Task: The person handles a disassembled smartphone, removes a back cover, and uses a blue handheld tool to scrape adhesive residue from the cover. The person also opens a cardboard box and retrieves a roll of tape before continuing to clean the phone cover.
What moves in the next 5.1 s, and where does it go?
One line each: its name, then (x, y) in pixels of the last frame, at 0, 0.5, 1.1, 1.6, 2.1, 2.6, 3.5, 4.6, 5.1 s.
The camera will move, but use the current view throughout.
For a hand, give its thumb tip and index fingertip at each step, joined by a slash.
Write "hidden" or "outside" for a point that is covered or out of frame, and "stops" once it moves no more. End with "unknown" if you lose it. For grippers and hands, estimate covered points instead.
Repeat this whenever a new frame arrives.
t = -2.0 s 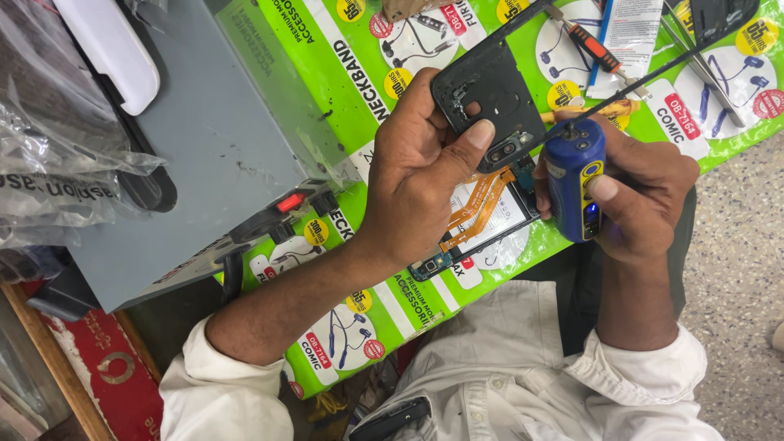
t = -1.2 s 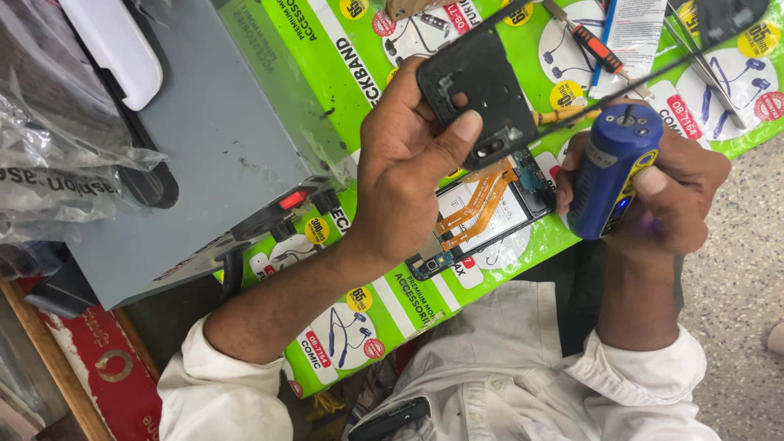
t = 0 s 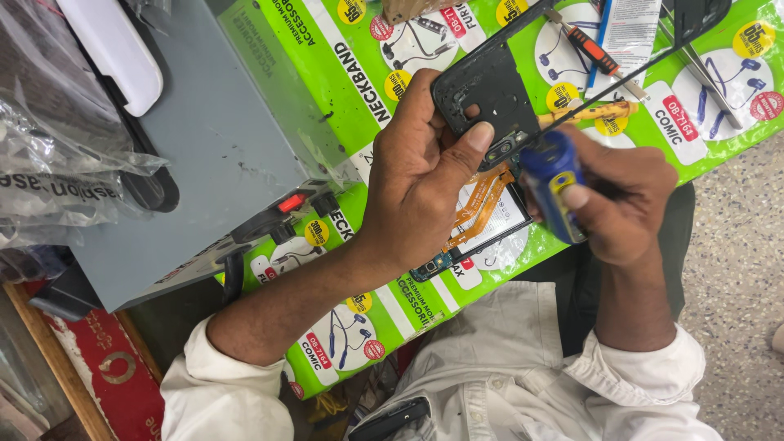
black phone back cover frame: (573, 61) (573, 63) (576, 63) (570, 69) (570, 70) (568, 69) stops
blue handheld rotary tool: (555, 186) (563, 182) (580, 175) (606, 164) (575, 176) (581, 175) (595, 167) (582, 172) (648, 157)
left hand: (488, 128)/(478, 126) (488, 126)/(481, 123) (487, 131)/(483, 124) (473, 125)/(469, 111) (480, 129)/(473, 121) (484, 131)/(480, 121) (475, 127)/(471, 116) (475, 132)/(471, 118) (459, 125)/(456, 114)
right hand: (566, 192)/(551, 133) (577, 185)/(560, 125) (603, 180)/(575, 123) (641, 165)/(600, 107) (597, 182)/(569, 126) (603, 182)/(576, 120) (628, 172)/(590, 110) (610, 178)/(574, 120) (714, 153)/(648, 90)

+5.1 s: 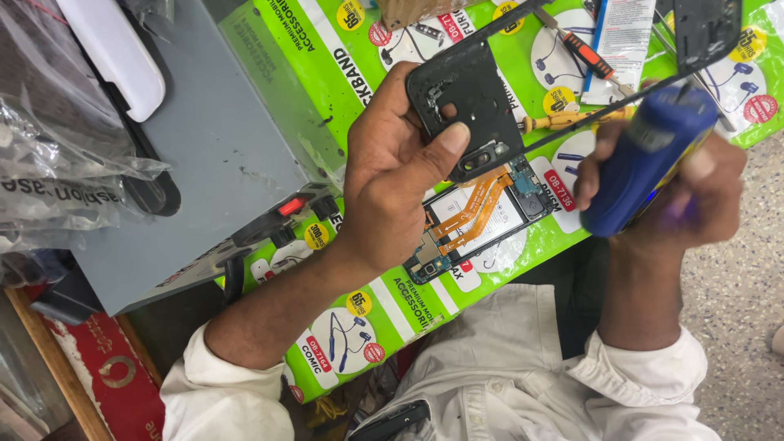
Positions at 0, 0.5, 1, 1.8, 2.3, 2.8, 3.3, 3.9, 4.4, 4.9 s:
black phone back cover frame: (566, 71) (567, 71) (523, 28) (505, 58) stops
blue handheld rotary tool: (647, 159) (576, 184) (670, 145) (505, 135) (491, 126) (473, 113) (458, 100) (467, 103) (497, 130) (507, 140)
orange and black metal pry tool: (588, 55) (588, 55) (588, 55) (588, 55) (588, 55) (567, 85) (560, 81) (717, 93) (756, 110) (633, 166)
left hand: (461, 129)/(458, 118) (467, 124)/(466, 110) (466, 99)/(444, 52) (524, 151)/(510, 90) (524, 148)/(483, 98) (507, 127)/(470, 71) (490, 110)/(465, 60) (503, 115)/(473, 69) (525, 150)/(495, 86) (519, 168)/(516, 95)
right hand: (712, 155)/(646, 94) (605, 189)/(559, 142) (757, 130)/(673, 86) (528, 171)/(554, 92) (593, 89)/(631, 63) (558, 100)/(574, 89) (554, 90)/(571, 80) (716, 89)/(738, 75) outside (594, 148)/(611, 119)

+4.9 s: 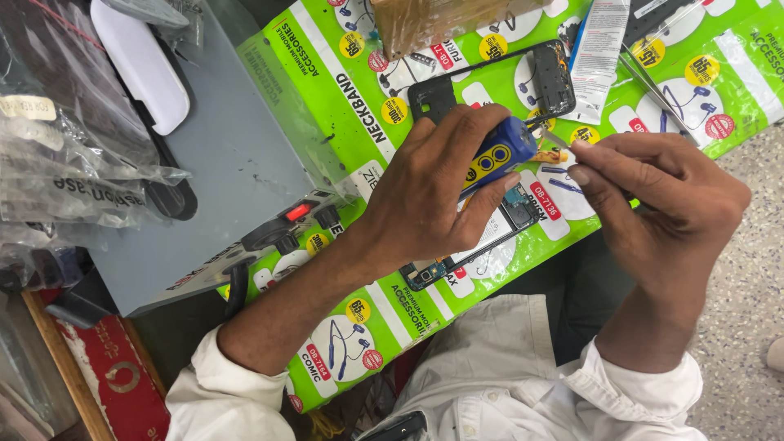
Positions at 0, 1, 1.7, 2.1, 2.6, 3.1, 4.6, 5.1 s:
black phone back cover frame: (492, 93) (492, 93) (492, 93) (492, 93) (492, 93) (492, 93) (484, 89) (541, 102)
blue handheld rotary tool: (496, 154) (502, 166) (499, 159) (495, 161) (498, 171) (488, 155) (638, 130) (667, 129)
orange and black metal pry tool: (600, 165) (611, 186) (586, 177) (577, 181) (567, 182) (676, 119) (631, 113) (631, 113)
left hand: (508, 180)/(502, 114) (516, 192)/(509, 122) (511, 187)/(493, 105) (515, 183)/(488, 112) (524, 191)/(494, 123) (517, 166)/(504, 128) (447, 142)/(458, 132) (492, 163)/(495, 140)
right hand: (575, 161)/(588, 134) (579, 182)/(591, 153) (552, 166)/(559, 151) (540, 171)/(547, 156) (536, 174)/(548, 152) (664, 107)/(675, 83) (607, 130)/(623, 106) (615, 131)/(653, 101)

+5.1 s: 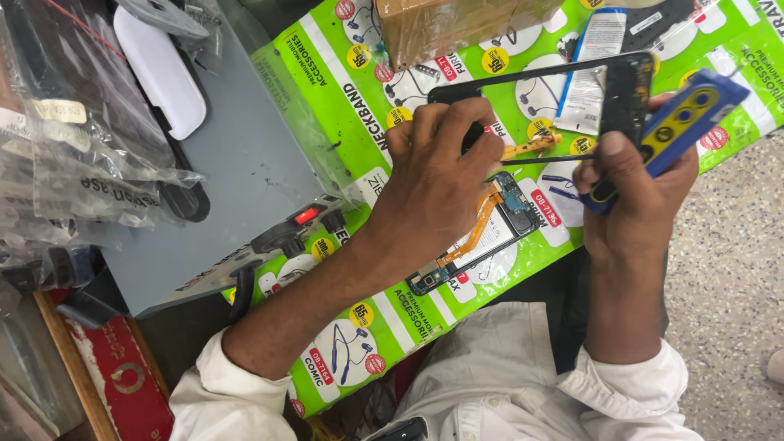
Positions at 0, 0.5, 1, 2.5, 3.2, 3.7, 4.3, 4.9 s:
black phone back cover frame: (541, 113) (535, 94) (531, 72) (549, 83) (548, 87) (547, 86) (545, 89) (537, 102)
blue handheld rotary tool: (664, 140) (654, 145) (540, 203) (539, 210) (542, 211) stops
left hand: (494, 171)/(498, 149) (484, 136)/(501, 140) (478, 132)/(504, 141) (482, 141)/(516, 152) (480, 153)/(510, 162) (483, 147)/(510, 166) (480, 148)/(503, 170) (462, 139)/(486, 173)
right hand: (613, 141)/(650, 114) (660, 137)/(651, 123) (562, 199)/(510, 178) (558, 203)/(509, 173) (555, 209)/(513, 185) (549, 211)/(513, 186) (558, 213)/(517, 184) (554, 219)/(513, 189)

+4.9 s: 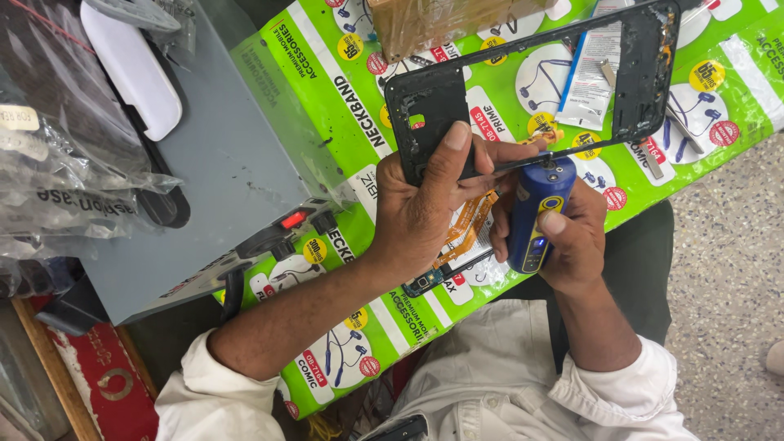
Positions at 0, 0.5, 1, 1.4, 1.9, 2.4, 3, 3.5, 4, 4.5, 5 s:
black phone back cover frame: (534, 96) (497, 83) (521, 87) (521, 89) (524, 93) (520, 98) (497, 83) (515, 92) stops
blue handheld rotary tool: (540, 213) (582, 189) (534, 209) (534, 209) (541, 214) (543, 217) (539, 212) (536, 211) (541, 213) (546, 215) (535, 214)
left hand: (454, 136)/(480, 170) (422, 113)/(448, 156) (445, 119)/(475, 159) (439, 122)/(475, 160) (435, 126)/(468, 165) (425, 120)/(461, 164) (417, 114)/(453, 156) (436, 128)/(470, 167) (423, 123)/(465, 166) (415, 128)/(460, 172) (423, 128)/(468, 169)
right hand: (552, 218)/(510, 185) (616, 180)/(555, 169) (544, 214)/(506, 185) (543, 213)/(508, 188) (553, 219)/(515, 188) (556, 224)/(512, 191) (553, 223)/(515, 198) (544, 217)/(505, 189) (554, 219)/(514, 193) (565, 219)/(518, 191) (554, 216)/(510, 191)

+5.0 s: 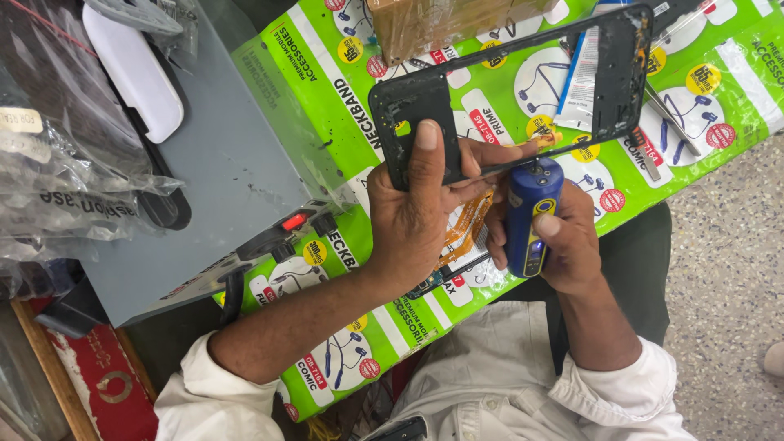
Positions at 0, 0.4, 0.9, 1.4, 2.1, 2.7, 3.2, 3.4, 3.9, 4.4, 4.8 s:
black phone back cover frame: (512, 97) (518, 97) (495, 90) (514, 94) (536, 76) (558, 73) (554, 74) (549, 73) (555, 69) (545, 76) (530, 86)
blue handheld rotary tool: (533, 217) (544, 213) (594, 193) (529, 214) (546, 204) (518, 214) (519, 212) (527, 209) (522, 210) (530, 207) (532, 207)
left hand: (422, 132)/(467, 173) (430, 133)/(469, 171) (399, 122)/(447, 160) (411, 135)/(469, 169) (425, 151)/(496, 166) (458, 154)/(518, 145) (454, 145)/(513, 141) (450, 152)/(507, 143) (461, 146)/(516, 135) (434, 134)/(505, 155) (416, 131)/(487, 168)
right hand: (551, 219)/(508, 194) (562, 215)/(517, 187) (640, 177)/(571, 163) (538, 220)/(503, 196) (559, 207)/(521, 184) (520, 223)/(494, 204) (523, 218)/(494, 194) (533, 213)/(502, 159) (529, 212)/(500, 191) (537, 209)/(505, 180) (534, 212)/(508, 186)

